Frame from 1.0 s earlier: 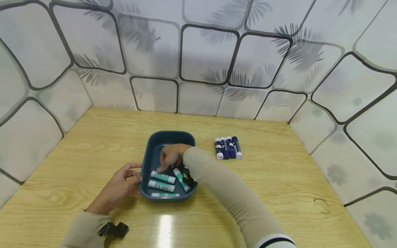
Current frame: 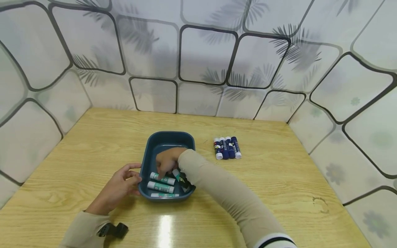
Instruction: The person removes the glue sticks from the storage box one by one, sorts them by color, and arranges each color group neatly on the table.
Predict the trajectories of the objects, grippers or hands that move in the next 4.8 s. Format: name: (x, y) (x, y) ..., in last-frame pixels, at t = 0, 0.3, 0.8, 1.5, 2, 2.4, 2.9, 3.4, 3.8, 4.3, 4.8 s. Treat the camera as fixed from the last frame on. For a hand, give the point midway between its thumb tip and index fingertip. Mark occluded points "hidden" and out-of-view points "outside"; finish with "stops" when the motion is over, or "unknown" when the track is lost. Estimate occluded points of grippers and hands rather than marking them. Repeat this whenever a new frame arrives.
green and white glue stick: (163, 178) (161, 174) (159, 162) (168, 146) (188, 147) (205, 148) (217, 157) (221, 166) (222, 168) stops
right hand: (161, 178) (161, 173) (158, 161) (166, 139) (186, 138) (204, 141) (217, 149) (222, 158) (221, 162) stops

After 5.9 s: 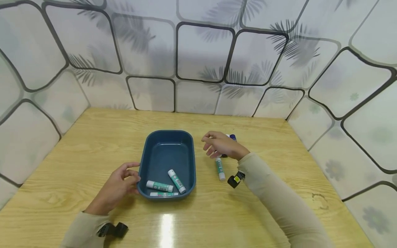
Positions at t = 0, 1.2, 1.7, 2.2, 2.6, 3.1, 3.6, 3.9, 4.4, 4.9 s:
green and white glue stick: (159, 186) (159, 186) (159, 186) (159, 186) (160, 187) (160, 181) (160, 169) (161, 162) (172, 151) (197, 151)
right hand: (202, 140) (164, 146) (153, 161) (151, 176) (151, 183) (153, 177) (154, 163) (156, 155) (169, 141) (195, 141)

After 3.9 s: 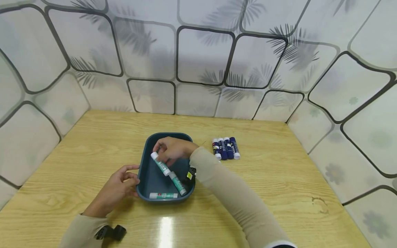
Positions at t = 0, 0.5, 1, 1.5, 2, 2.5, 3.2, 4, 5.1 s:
green and white glue stick: (161, 164) (172, 153) (197, 153) (216, 157) (228, 164) (228, 169) (227, 170) (226, 171) (223, 165)
right hand: (156, 157) (169, 144) (195, 144) (215, 148) (227, 156) (227, 161) (226, 163) (226, 163) (206, 143)

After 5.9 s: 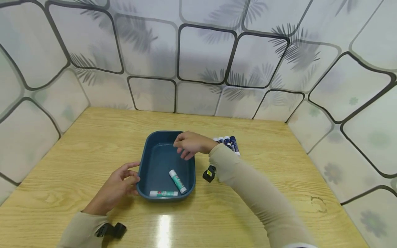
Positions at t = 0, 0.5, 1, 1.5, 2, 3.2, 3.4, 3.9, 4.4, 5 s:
green and white glue stick: (177, 181) (177, 181) (177, 181) (177, 181) (179, 184) (171, 164) (169, 160) (168, 151) (184, 145) (212, 150)
right hand: (175, 145) (164, 151) (157, 160) (159, 161) (169, 173) (166, 160) (165, 157) (164, 145) (181, 138) (209, 142)

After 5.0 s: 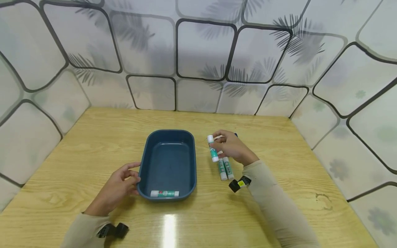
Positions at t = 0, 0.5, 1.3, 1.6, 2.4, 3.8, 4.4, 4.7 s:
green and white glue stick: (213, 148) (230, 156) (237, 166) (236, 167) (234, 166) stops
right hand: (210, 140) (228, 148) (235, 158) (234, 159) (233, 160) (235, 147) (221, 138) (208, 138)

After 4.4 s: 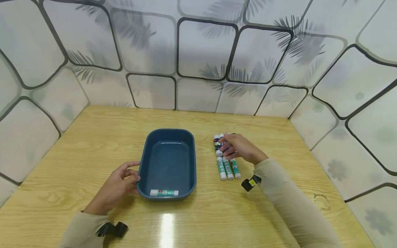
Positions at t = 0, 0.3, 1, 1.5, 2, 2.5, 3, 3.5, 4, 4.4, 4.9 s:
green and white glue stick: (164, 193) (164, 193) (164, 193) (164, 193) (164, 193) (164, 193) (167, 178) (168, 174) (167, 175) (165, 171) (165, 168)
right hand: (221, 138) (208, 138) (181, 140) (164, 146) (152, 161) (143, 176) (150, 159) (157, 166) (163, 173) (163, 171) (163, 166)

